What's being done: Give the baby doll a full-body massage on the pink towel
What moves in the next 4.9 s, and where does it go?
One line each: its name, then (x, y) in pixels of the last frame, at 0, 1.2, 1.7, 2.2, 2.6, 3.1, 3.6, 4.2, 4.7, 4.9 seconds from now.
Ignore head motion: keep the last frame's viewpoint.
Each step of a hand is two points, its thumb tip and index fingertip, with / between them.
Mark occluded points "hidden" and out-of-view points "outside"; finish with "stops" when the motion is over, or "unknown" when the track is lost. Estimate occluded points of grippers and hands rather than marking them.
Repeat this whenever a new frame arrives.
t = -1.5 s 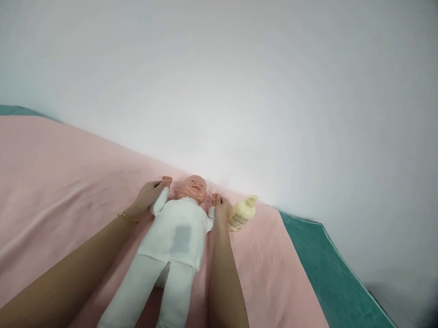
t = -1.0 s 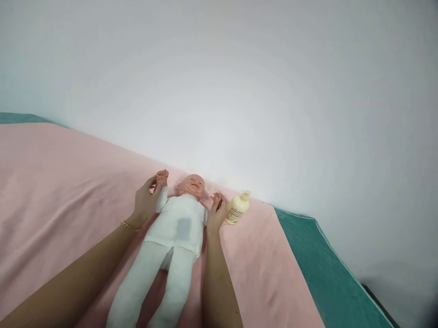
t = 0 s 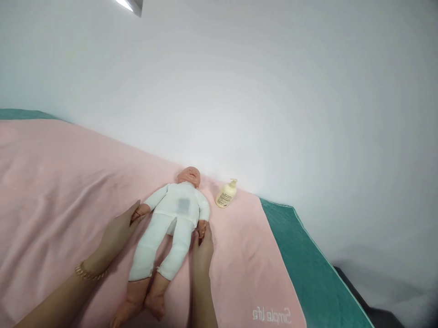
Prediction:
left hand: (142, 212)/(140, 202) (137, 180)/(135, 177) (135, 179)/(136, 178) (137, 182)/(135, 176) (135, 179)/(136, 179) (135, 182)/(134, 176) (136, 181)/(137, 181) (135, 183)/(136, 178) (136, 180)/(137, 181) (131, 180)/(135, 178)
right hand: (200, 231)/(206, 220) (229, 209)/(228, 209) (230, 208)/(226, 215) (228, 209)/(229, 210) (229, 208)/(227, 215) (229, 209)/(230, 210) (229, 209)/(227, 217) (227, 210)/(229, 212) (230, 209)/(227, 217) (230, 209)/(228, 213)

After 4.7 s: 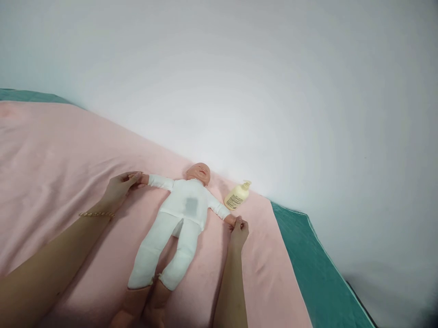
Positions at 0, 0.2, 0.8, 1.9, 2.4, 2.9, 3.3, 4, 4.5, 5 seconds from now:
right hand: (240, 213)/(237, 221) (241, 214)/(238, 217) (238, 213)/(236, 220) (237, 213)/(236, 220) (240, 214)/(237, 217) (241, 216)/(237, 218) (241, 218)/(236, 218) (237, 215)/(240, 213) (219, 212)/(223, 202) (195, 218)/(189, 207)

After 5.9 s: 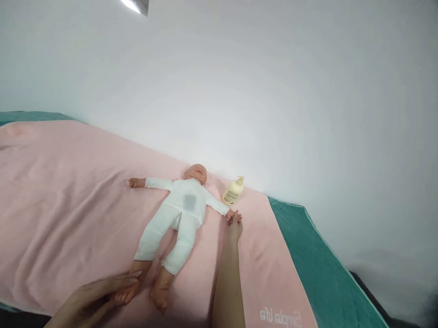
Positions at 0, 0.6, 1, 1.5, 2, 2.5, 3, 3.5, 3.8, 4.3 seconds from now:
left hand: (122, 294)/(133, 279) (149, 227)/(152, 215) (171, 198)/(170, 190) (156, 233)/(160, 220) (134, 282)/(147, 270) (134, 291)/(148, 279) (159, 216)/(163, 204) (165, 214)/(168, 203) (147, 249)/(153, 236) (132, 291)/(142, 276)
right hand: (237, 209)/(232, 214) (216, 206)/(221, 199) (196, 211)/(191, 201) (226, 206)/(230, 202) (236, 207)/(237, 204) (235, 207)/(236, 205) (199, 210)/(197, 200) (205, 210)/(203, 199) (229, 207)/(232, 203) (237, 210)/(233, 213)

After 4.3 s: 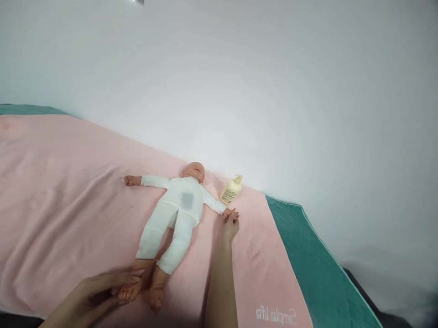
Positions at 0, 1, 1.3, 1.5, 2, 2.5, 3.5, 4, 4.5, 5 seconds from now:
left hand: (127, 291)/(137, 276) (160, 196)/(160, 189) (159, 203)/(160, 193) (143, 239)/(148, 224) unknown
right hand: (234, 208)/(231, 212) (193, 210)/(188, 200) (198, 209)/(195, 198) (216, 205)/(221, 197) (235, 208)/(230, 213) (229, 207)/(233, 205) (216, 205)/(221, 199) (234, 207)/(229, 212) (232, 206)/(232, 206) (193, 209)/(188, 200)

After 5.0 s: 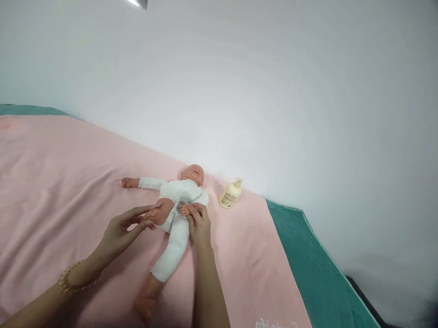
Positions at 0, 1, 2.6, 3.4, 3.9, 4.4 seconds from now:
left hand: (153, 218)/(155, 207) (109, 292)/(126, 277) (143, 236)/(149, 223) (97, 304)/(112, 276) (123, 182)/(126, 182) (136, 170)/(136, 174)
right hand: (191, 213)/(186, 204) (233, 212)/(228, 217) (217, 208)/(223, 202) (222, 241)/(233, 234) (141, 321)/(157, 289) (149, 309)/(159, 287)

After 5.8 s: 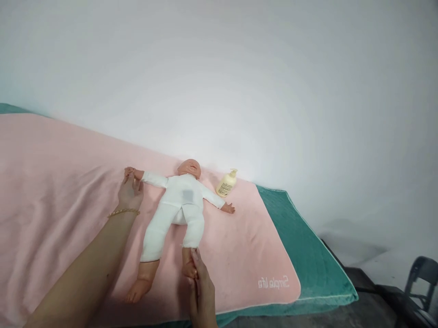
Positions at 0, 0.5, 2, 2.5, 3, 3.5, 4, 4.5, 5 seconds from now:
right hand: (192, 275)/(196, 252) (191, 275)/(193, 255) (187, 284)/(189, 262) (195, 260)/(196, 240) (201, 214)/(201, 201) (197, 253)/(196, 233) (185, 286)/(188, 265) (200, 239)/(198, 223) (201, 221)/(201, 206)

